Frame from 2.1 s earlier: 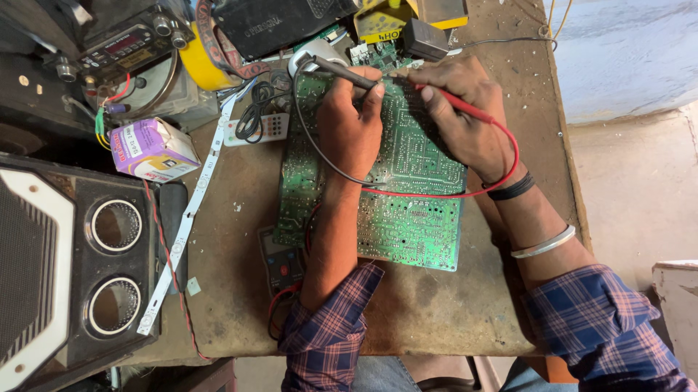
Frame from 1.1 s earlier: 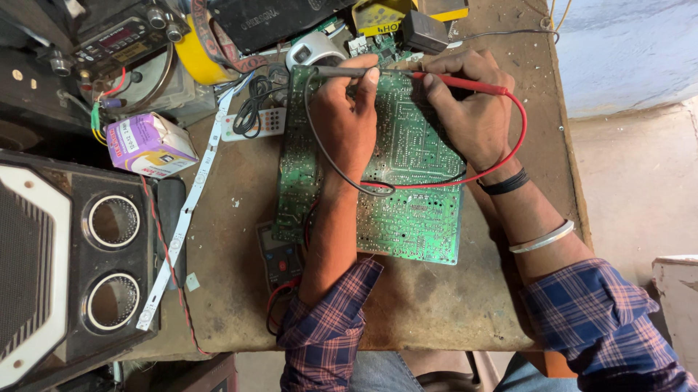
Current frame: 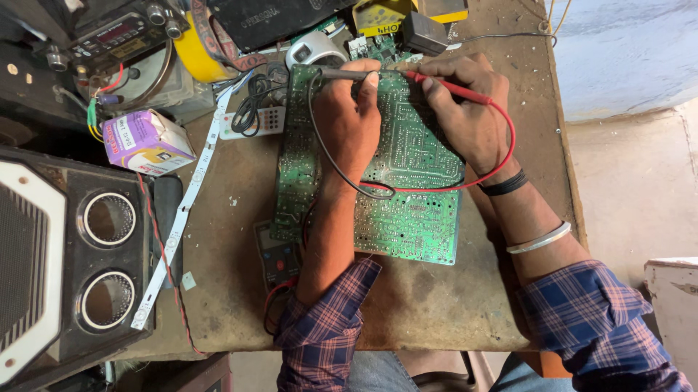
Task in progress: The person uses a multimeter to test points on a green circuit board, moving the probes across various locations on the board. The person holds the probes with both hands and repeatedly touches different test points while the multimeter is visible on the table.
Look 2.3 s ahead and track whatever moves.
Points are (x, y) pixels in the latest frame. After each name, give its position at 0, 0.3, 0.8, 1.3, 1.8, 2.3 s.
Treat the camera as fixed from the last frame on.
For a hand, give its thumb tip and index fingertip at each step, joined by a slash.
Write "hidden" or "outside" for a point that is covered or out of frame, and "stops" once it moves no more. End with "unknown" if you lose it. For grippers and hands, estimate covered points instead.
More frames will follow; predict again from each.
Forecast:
red multimeter probe: (454, 89) (448, 89) (498, 98) (511, 96) (506, 93) (502, 89)
right hand: (429, 82)/(426, 69) (429, 84)/(419, 68) (464, 84)/(447, 94) (485, 75)/(462, 86) (480, 75)/(458, 86) (476, 72)/(456, 83)

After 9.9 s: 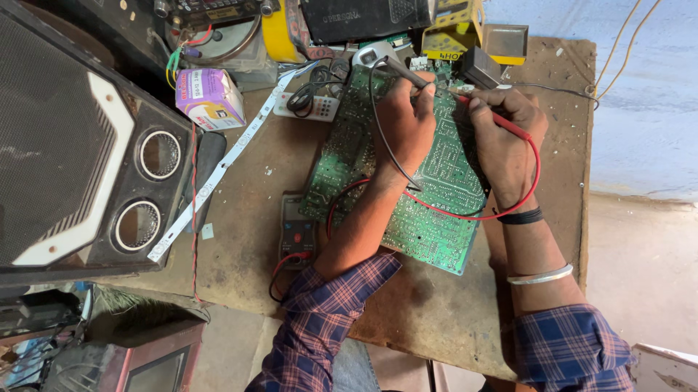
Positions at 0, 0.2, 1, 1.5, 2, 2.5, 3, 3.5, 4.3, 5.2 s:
black multimeter probe: (408, 74) (410, 74) (419, 79) (423, 86) (424, 78) (431, 83) (433, 79) (431, 80) (458, 75) (425, 82)
red multimeter probe: (498, 120) (500, 121) (496, 121) (518, 121) (511, 126) (505, 129) (503, 132) (504, 132) (510, 128) (510, 132)
left hand: (432, 87)/(429, 77) (433, 88)/(430, 78) (434, 93)/(434, 78) (456, 88)/(427, 117) (466, 85)/(452, 97) (474, 96)/(461, 69) (475, 94)/(453, 83) (476, 95)/(449, 94) (481, 102)/(467, 96) (464, 84)/(445, 106)
right hand: (476, 103)/(475, 98) (477, 103)/(475, 99) (476, 106)/(475, 100) (499, 97)/(496, 84) (492, 111)/(498, 91) (487, 114)/(490, 103) (481, 116)/(483, 105) (476, 121)/(482, 104) (480, 122)/(496, 94) (481, 119)/(488, 107)

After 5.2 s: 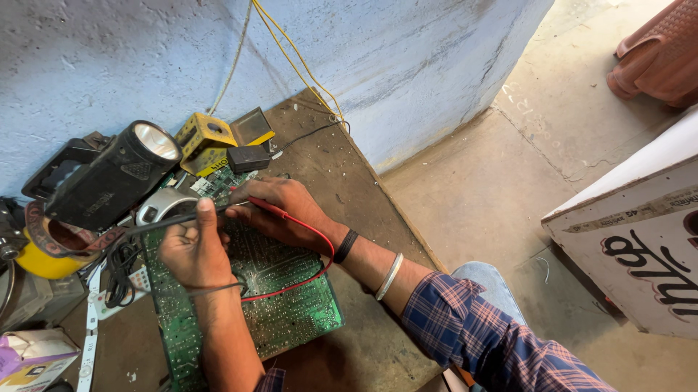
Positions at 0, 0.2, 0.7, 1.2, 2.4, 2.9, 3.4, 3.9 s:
black multimeter probe: (174, 221) (174, 222) (175, 219) (170, 223) (145, 244) (143, 244) (156, 238) (163, 235)
red multimeter probe: (265, 206) (265, 205) (264, 205) (265, 207) (285, 184) (280, 193) (271, 197) (273, 199)
left hand: (205, 201)/(214, 219) (197, 203)/(207, 220) (203, 206)/(205, 201) (199, 204)/(209, 218) (169, 224)/(173, 221) (171, 225)/(172, 220) (184, 221)/(185, 218) (189, 220)/(186, 216)
right hand: (233, 217)/(234, 203) (234, 213)/(235, 197) (236, 210)/(232, 199) (234, 214)/(235, 204) (275, 163)/(253, 167) (260, 194)/(259, 196) (252, 198)/(252, 198) (252, 199)/(251, 199)

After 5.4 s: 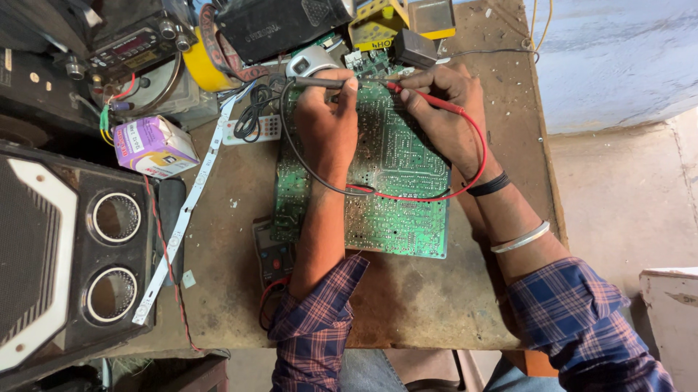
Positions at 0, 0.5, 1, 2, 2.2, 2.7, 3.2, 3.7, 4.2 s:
left hand: (352, 81)/(349, 75) (347, 79)/(346, 74) (347, 79)/(344, 74) (349, 80)/(346, 70) (349, 80)/(346, 70) (355, 73)/(353, 64) (360, 76)/(360, 62) (358, 77)/(357, 65) (350, 78)/(345, 74)

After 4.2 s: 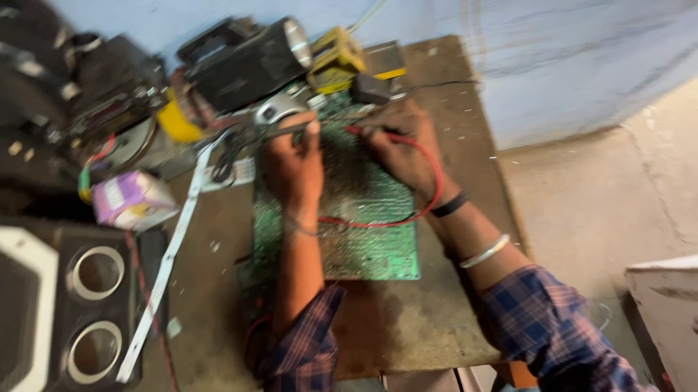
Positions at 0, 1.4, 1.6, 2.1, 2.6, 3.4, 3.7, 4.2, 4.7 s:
black multimeter probe: (291, 130) (301, 125) (301, 124) (302, 124) (303, 124) (299, 122) (301, 121) (314, 122) (336, 150)
red multimeter probe: (382, 135) (392, 131) (397, 130) (396, 126) (394, 128) (396, 130) (396, 130) (369, 131) (380, 151)
left hand: (315, 122)/(311, 118) (323, 120)/(321, 111) (323, 119)/(321, 110) (324, 119)/(323, 110) (326, 120)/(325, 112) (325, 119)/(323, 111) (325, 119)/(324, 113) (340, 121)/(334, 103) (306, 288)/(289, 254)
right hand: (366, 133)/(357, 127) (383, 123)/(371, 123) (389, 120)/(376, 122) (386, 118)/(373, 117) (383, 120)/(371, 117) (387, 121)/(376, 121) (385, 121)/(375, 122) (349, 132)/(349, 103) (353, 156)/(351, 136)

